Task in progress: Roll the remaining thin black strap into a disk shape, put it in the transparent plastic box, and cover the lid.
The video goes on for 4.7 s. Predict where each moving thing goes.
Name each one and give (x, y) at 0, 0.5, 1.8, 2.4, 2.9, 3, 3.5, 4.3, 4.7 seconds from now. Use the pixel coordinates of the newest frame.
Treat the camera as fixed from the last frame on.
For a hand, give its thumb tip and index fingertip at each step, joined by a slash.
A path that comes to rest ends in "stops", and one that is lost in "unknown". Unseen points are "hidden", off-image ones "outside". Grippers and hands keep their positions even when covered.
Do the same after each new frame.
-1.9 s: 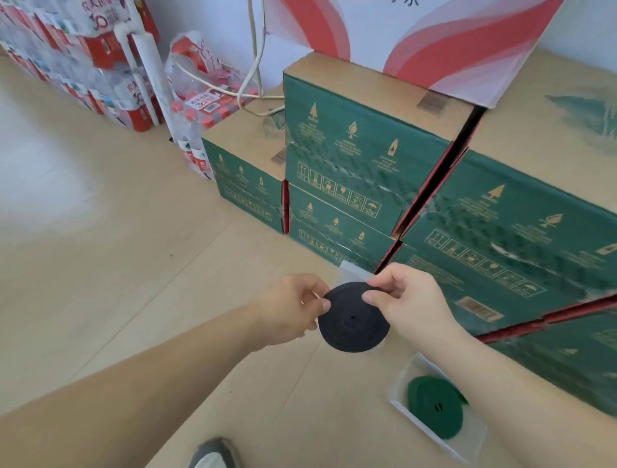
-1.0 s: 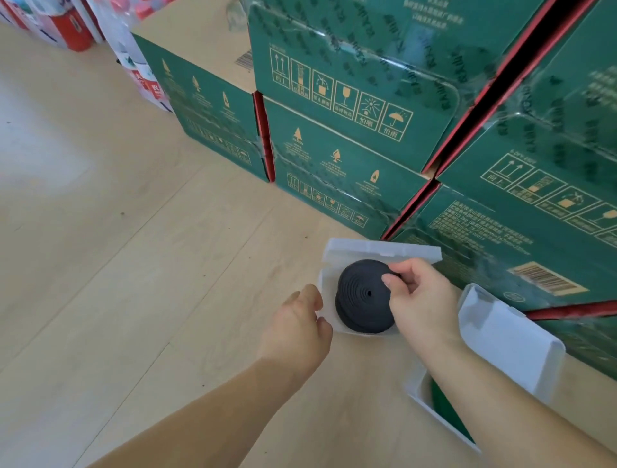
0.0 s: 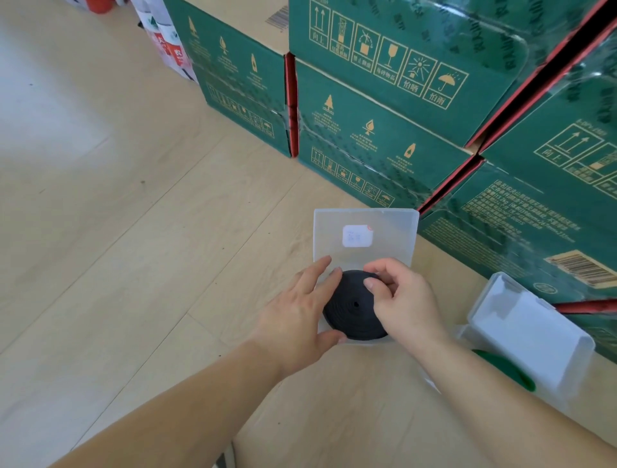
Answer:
rolled black strap disk: (356, 305) (357, 309) (363, 333) (360, 335) (365, 334) (365, 334) (356, 335) (352, 347) (360, 326)
translucent plastic box with label: (362, 280) (364, 281) (371, 299) (371, 299) (371, 299) (371, 299) (371, 319) (353, 327) (366, 334)
left hand: (347, 329)/(339, 261) (349, 333)/(352, 271) (345, 374)/(357, 321) (349, 354)/(371, 301) (349, 354)/(370, 313) (345, 339)/(359, 317) (310, 302)/(330, 249) (326, 368)/(337, 315) (341, 322)/(343, 284)
right hand: (370, 283)/(364, 269) (371, 286)/(366, 273) (379, 343)/(376, 304) (371, 351)/(380, 309) (366, 358)/(374, 309) (381, 340)/(388, 304) (410, 290)/(446, 278) (351, 370)/(379, 341) (368, 342)/(366, 303)

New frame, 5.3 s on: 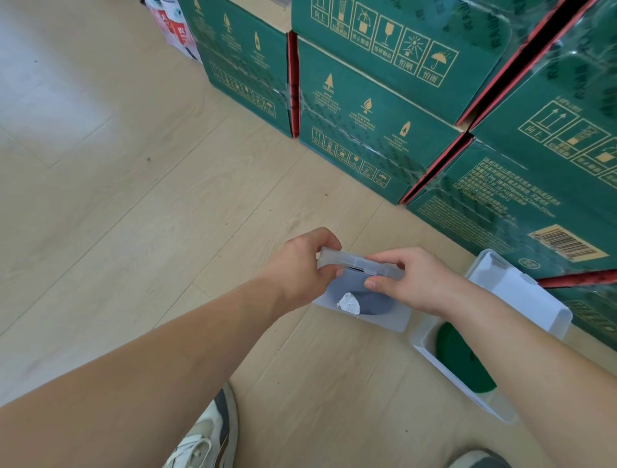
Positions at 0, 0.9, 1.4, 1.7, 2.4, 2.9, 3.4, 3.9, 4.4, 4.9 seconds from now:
rolled black strap disk: (361, 293) (356, 296) (353, 301) (353, 299) (373, 303) (374, 300) (367, 311) (383, 262) (389, 252) (389, 252)
translucent plastic box with label: (362, 291) (357, 293) (353, 295) (353, 294) (372, 299) (371, 297) (365, 301) (385, 261) (387, 258) (382, 250)
left hand: (338, 266)/(338, 253) (325, 271)/(324, 255) (324, 290)/(315, 271) (325, 284)/(316, 267) (353, 286)/(359, 264) (354, 285)/(357, 265) (349, 303)/(336, 267) (358, 284)/(357, 254) (364, 283)/(368, 253) (456, 309)/(457, 287)
right hand: (366, 281)/(360, 260) (368, 281)/(360, 259) (364, 291)/(354, 265) (366, 287)/(354, 261) (401, 300)/(387, 272) (408, 296)/(393, 275) (383, 281)/(403, 297) (391, 292)/(406, 286) (423, 286)/(426, 270) (537, 322)/(550, 339)

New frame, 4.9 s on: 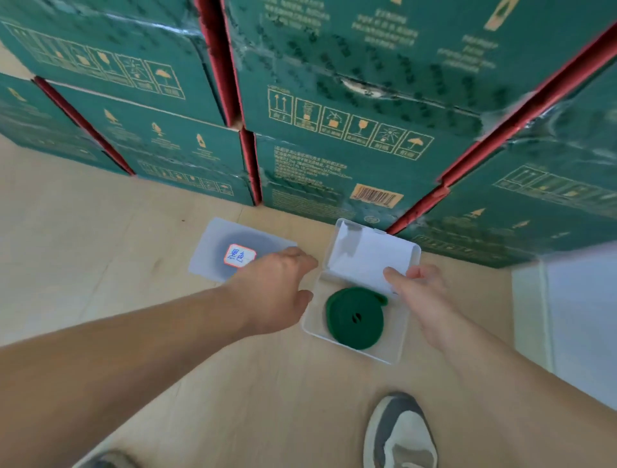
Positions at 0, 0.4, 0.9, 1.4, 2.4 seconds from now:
rolled black strap disk: (238, 255) (238, 255) (238, 255) (240, 251) (255, 225)
translucent plastic box with label: (241, 255) (241, 255) (241, 255) (245, 253) (260, 225)
clear plastic box with white paper-lined lid: (362, 291) (374, 300) (356, 313) (370, 260) (364, 259)
left hand: (305, 289)/(306, 267) (316, 278)/(338, 233) (297, 361)/(319, 343) (266, 310)/(275, 268) (275, 283)/(291, 229)
right hand: (388, 268)/(405, 277) (380, 270)/(412, 250) (353, 368)/(362, 337) (367, 301)/(342, 254) (320, 298)/(318, 258)

